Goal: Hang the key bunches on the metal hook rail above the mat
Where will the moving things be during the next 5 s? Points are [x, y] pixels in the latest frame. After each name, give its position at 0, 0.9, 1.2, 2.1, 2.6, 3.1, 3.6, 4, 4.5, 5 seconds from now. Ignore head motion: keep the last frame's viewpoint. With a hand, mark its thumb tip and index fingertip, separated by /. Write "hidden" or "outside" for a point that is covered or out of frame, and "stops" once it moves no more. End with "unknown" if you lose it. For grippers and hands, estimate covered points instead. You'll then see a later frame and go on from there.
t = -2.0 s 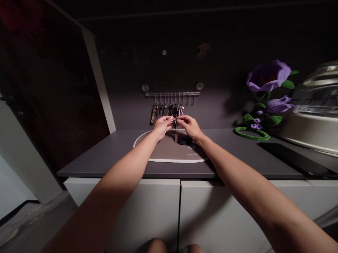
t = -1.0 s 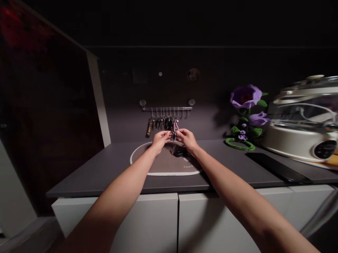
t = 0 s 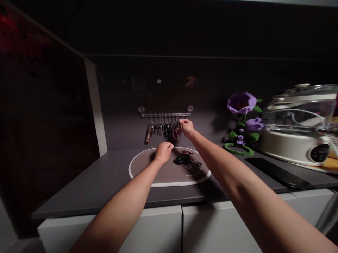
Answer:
key bunch with black and green fob: [185, 160] [185, 160] [185, 160] [185, 160] [186, 158] [183, 154] [178, 150] [176, 146] [185, 147] [188, 148]
left hand: [172, 146]/[174, 147] [172, 146]/[174, 148] [172, 146]/[174, 148] [182, 154]/[181, 150] [185, 162]/[184, 156] [178, 146]/[176, 151] [170, 136]/[170, 142] [166, 135]/[169, 139] [174, 140]/[175, 141] [180, 149]/[180, 147]

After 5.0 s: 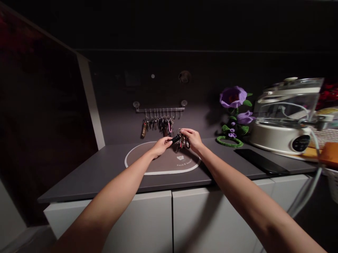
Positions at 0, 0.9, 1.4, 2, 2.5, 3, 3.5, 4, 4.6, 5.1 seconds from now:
key bunch with black and green fob: [180, 140] [178, 124] stops
key bunch with red tag: [181, 145] [181, 145] [181, 145] [181, 145] [180, 145] [179, 145] [176, 144] [176, 139] [185, 123] [184, 121]
right hand: [181, 130]/[180, 130] [178, 114]/[178, 114] [178, 116]/[178, 115] [181, 119]/[180, 117] [180, 135]/[180, 136] [178, 143]/[179, 144] [174, 142]/[176, 144] [176, 135]/[178, 136] [184, 115]/[186, 118] [183, 115]/[183, 116]

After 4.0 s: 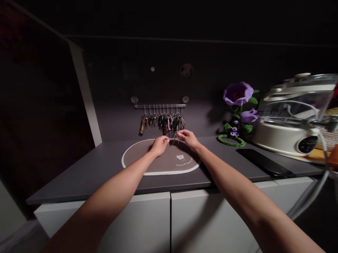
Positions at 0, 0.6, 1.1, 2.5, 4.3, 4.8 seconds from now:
key bunch with long brown charm: [143, 125] [143, 125] [143, 125] [143, 125] [158, 123] hidden
key bunch with black and green fob: [177, 123] [177, 123] [177, 123] [177, 123] [170, 121] [168, 105]
key bunch with red tag: [176, 137] [186, 120] [185, 119] [184, 120] [174, 119] hidden
key bunch with pink carabiner: [169, 124] [169, 124] [169, 124] [169, 124] [165, 126] [165, 112]
left hand: [168, 140]/[170, 141] [169, 141]/[170, 143] [169, 141]/[170, 143] [168, 140]/[155, 118] [153, 111]/[161, 116] [156, 101]/[162, 97]
right hand: [177, 133]/[178, 134] [185, 113]/[187, 116] [184, 112]/[184, 113] [178, 134]/[186, 118] [177, 112]/[175, 112] [181, 104]/[181, 105]

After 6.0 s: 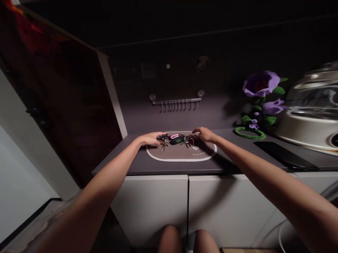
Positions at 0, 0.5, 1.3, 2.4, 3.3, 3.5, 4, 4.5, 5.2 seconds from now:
key bunch with long brown charm: hidden hidden hidden hidden hidden hidden [161, 137] [159, 138] [158, 120]
left hand: [160, 145]/[168, 135] [158, 127]/[156, 142] [158, 125]/[160, 136] [164, 139]/[164, 140] [163, 134]/[164, 135] [163, 132]/[163, 134] [162, 128]/[161, 130] [161, 127]/[161, 128] [153, 125]/[156, 128]
right hand: [199, 136]/[191, 134] [187, 126]/[188, 143] [176, 129]/[177, 140] [168, 140]/[168, 141] [166, 134]/[166, 134] [166, 131]/[165, 132] [164, 130]/[165, 131] [165, 128]/[165, 128] [160, 112]/[163, 114]

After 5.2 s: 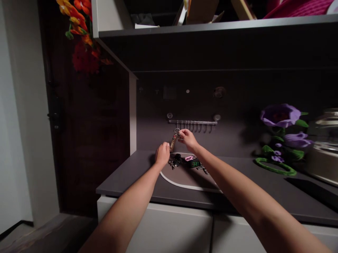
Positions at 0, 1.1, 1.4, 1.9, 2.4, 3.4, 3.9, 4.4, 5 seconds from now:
small silver key bunch: hidden hidden hidden hidden [175, 161] [173, 159] [173, 156] [175, 155] [181, 150]
left hand: [168, 144]/[170, 147] [166, 146]/[169, 147] [167, 146]/[170, 148] [172, 152]/[174, 153] [173, 159]/[174, 160] [174, 153]/[173, 154] [174, 147]/[172, 149] [176, 148]/[173, 149] [174, 152]/[174, 155]

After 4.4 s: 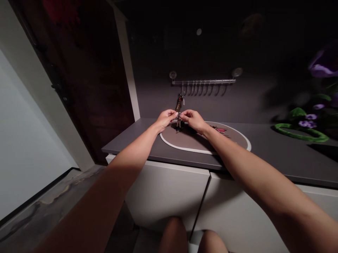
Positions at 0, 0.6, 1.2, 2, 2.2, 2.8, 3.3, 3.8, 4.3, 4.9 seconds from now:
small silver key bunch: [178, 120] [186, 115] [188, 97] [187, 99] stops
left hand: [179, 113]/[177, 115] [178, 118]/[179, 121] [177, 118]/[179, 121] [177, 117]/[178, 120] [176, 117]/[178, 120] [175, 117]/[177, 119] [181, 125]/[180, 126] [179, 126]/[180, 128] [180, 120]/[179, 122] [179, 116]/[178, 118]
right hand: [179, 115]/[181, 117] [186, 110]/[188, 112] [192, 92]/[190, 90] unknown

